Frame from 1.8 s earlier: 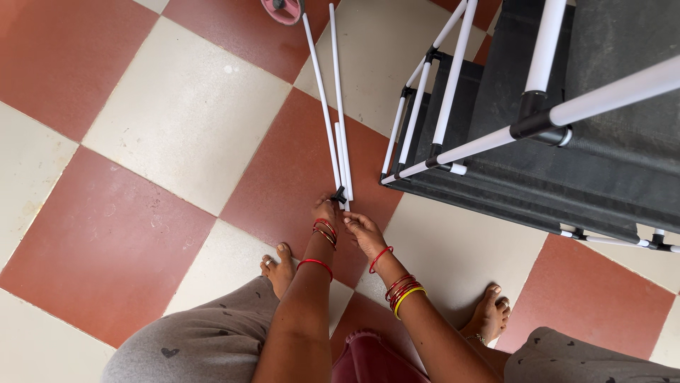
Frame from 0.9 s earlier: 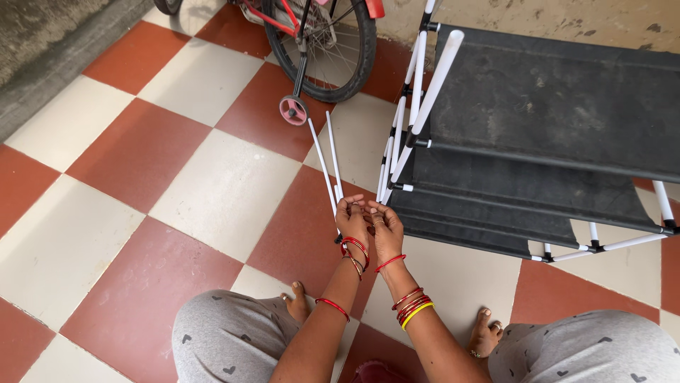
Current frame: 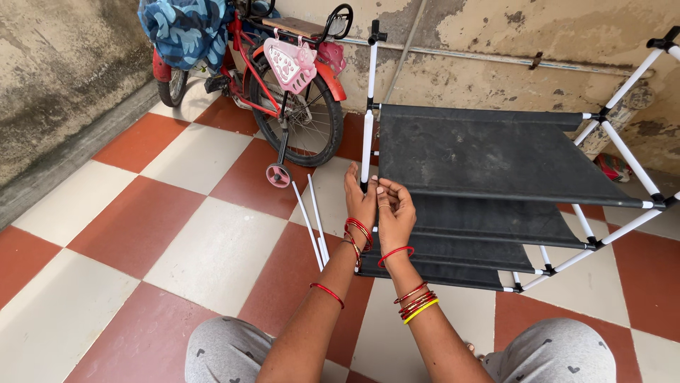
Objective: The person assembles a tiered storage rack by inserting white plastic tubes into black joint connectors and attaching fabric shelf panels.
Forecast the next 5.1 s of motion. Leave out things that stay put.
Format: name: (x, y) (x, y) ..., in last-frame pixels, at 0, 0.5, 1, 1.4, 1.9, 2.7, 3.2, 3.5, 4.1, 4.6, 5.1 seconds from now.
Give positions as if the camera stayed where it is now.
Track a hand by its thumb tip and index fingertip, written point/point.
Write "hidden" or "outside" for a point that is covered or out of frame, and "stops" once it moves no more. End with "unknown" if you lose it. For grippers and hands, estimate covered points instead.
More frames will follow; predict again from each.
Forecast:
short white plastic tube: (368, 146) (364, 147) (357, 147) (357, 148) (355, 149) (351, 149) (354, 150) (354, 150) (351, 145) stops
right hand: (380, 190)/(380, 183) (358, 169)/(367, 158) (350, 165)/(360, 162) (351, 165)/(360, 162) (352, 168)/(359, 164) (348, 170)/(354, 166) (350, 169)/(356, 166) (350, 171)/(356, 167) (346, 163)/(354, 159) stops

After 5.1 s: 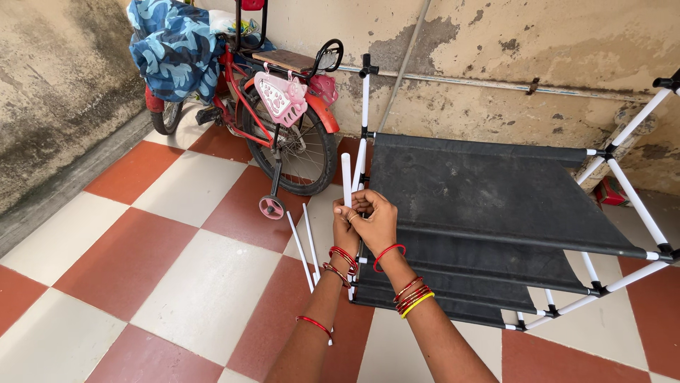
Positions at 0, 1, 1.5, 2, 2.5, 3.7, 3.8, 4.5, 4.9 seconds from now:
short white plastic tube: (347, 185) (342, 173) (343, 179) (345, 182) (347, 183) (349, 183) (347, 183) (350, 182) (332, 187)
left hand: (358, 209)/(353, 201) (352, 209)/(350, 197) (352, 208)/(346, 195) (353, 205)/(348, 200) (354, 208)/(348, 197) (357, 208)/(350, 195) (357, 207)/(349, 195) (359, 206)/(355, 196) (350, 224)/(324, 203)
right hand: (341, 208)/(350, 199) (337, 201)/(344, 191) (342, 203)/(337, 194) (337, 208)/(346, 197) (344, 205)/(343, 197) (346, 202)/(342, 196) (346, 204)/(340, 197) (345, 201)/(345, 191) (329, 212)/(330, 201)

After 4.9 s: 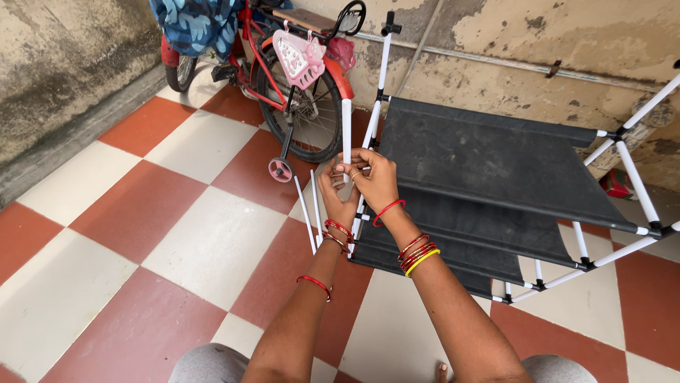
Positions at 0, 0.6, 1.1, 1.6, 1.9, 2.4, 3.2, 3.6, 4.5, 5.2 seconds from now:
black fabric shelf rack with white tube frame: (494, 186) (494, 186) (494, 186) (494, 186) (494, 186) (494, 186) (494, 186) (494, 186) (494, 186) (458, 178)
short white plastic tube: (346, 140) (315, 206) (312, 228) (301, 260) (300, 277) (304, 276) (309, 269) stops
left hand: (358, 184)/(335, 162) (325, 242)/(319, 234) (314, 259)/(313, 256) (306, 291)/(304, 293) (302, 305)/(300, 308) (307, 306)/(304, 306) (308, 308)/(303, 300) (322, 289)/(323, 279) (387, 251)/(388, 240) (479, 224)/(489, 190)
right hand: (341, 167)/(342, 157) (313, 226)/(315, 220) (320, 246)/(319, 236) (326, 279)/(318, 276) (326, 295)/(319, 294) (324, 308)/(321, 306) (327, 306)/(323, 303) (336, 274)/(333, 266) (395, 248)/(394, 234) (491, 229)/(509, 197)

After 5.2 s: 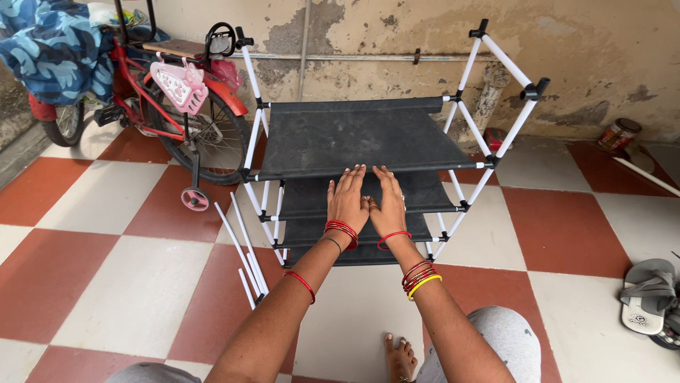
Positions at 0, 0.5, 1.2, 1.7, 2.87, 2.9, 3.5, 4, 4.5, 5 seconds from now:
black fabric shelf rack with white tube frame: (361, 165) (352, 170) (330, 171) (322, 170) (332, 167) stops
medium white plastic tube: (507, 61) (507, 61) (507, 61) (507, 61) (507, 61) (507, 61) (501, 74) (494, 77) stops
left hand: (362, 197)/(361, 166) (365, 201)/(364, 167) (320, 198)/(323, 170) (337, 166)/(338, 151) (451, 111)/(450, 111) (451, 111)/(450, 112) (471, 104)/(471, 121) (473, 105)/(475, 119) (471, 105)/(472, 118) (471, 105)/(470, 119)
right hand: (371, 199)/(375, 167) (386, 206)/(398, 165) (356, 213)/(365, 170) (428, 130)/(433, 118) (486, 102)/(481, 106) (487, 102)/(483, 107) (493, 104)/(484, 116) (496, 104)/(485, 116) (501, 107)/(486, 122) (500, 108)/(486, 123)

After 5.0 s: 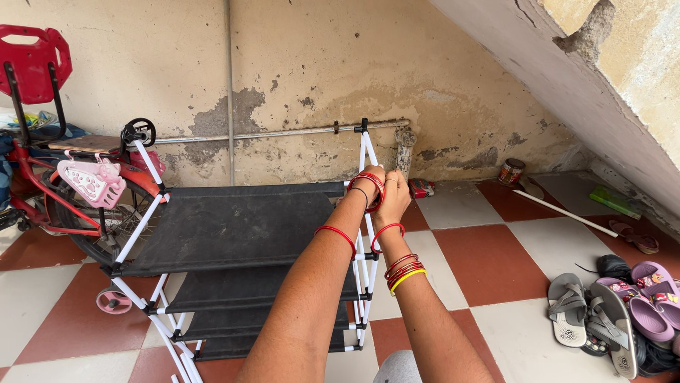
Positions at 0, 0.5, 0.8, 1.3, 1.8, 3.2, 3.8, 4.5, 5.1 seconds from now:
medium white plastic tube: (372, 153) (372, 154) (371, 154) (371, 154) (372, 154) (348, 163) (346, 163) stops
left hand: (381, 165)/(383, 177) (382, 167)/(381, 181) (381, 164)/(380, 177) (377, 163)/(380, 177) (379, 163)/(379, 178) (349, 190)/(338, 185) (342, 186)/(336, 196) (348, 181)/(328, 180) (332, 187)/(332, 181)
right hand: (393, 173)/(386, 186) (394, 175)/(385, 187) (394, 177)/(385, 187) (393, 178)/(386, 182) (393, 178)/(385, 183) (374, 177)/(382, 177) stops

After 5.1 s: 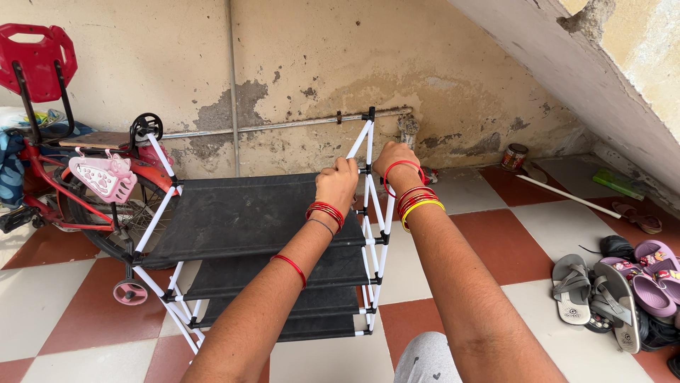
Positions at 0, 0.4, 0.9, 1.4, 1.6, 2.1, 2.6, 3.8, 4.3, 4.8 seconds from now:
medium white plastic tube: (357, 146) (358, 149) (360, 148) (353, 146) (338, 145) (264, 178) (191, 242) (176, 352) (193, 382) (202, 381)
left hand: (341, 176)/(341, 169) (343, 168)/(347, 191) (351, 166)/(350, 183) (334, 177)/(346, 195) (325, 184)/(339, 201) (271, 233)/(291, 238) (207, 299)/(239, 303) outside/(219, 378) outside outside
right hand: (382, 165)/(390, 164) (383, 166)/(391, 165) (382, 167)/(391, 165) (380, 158)/(390, 153) (369, 143)/(376, 141) (278, 229)/(267, 226) (210, 294)/(202, 298) (211, 372)/(207, 371) outside outside

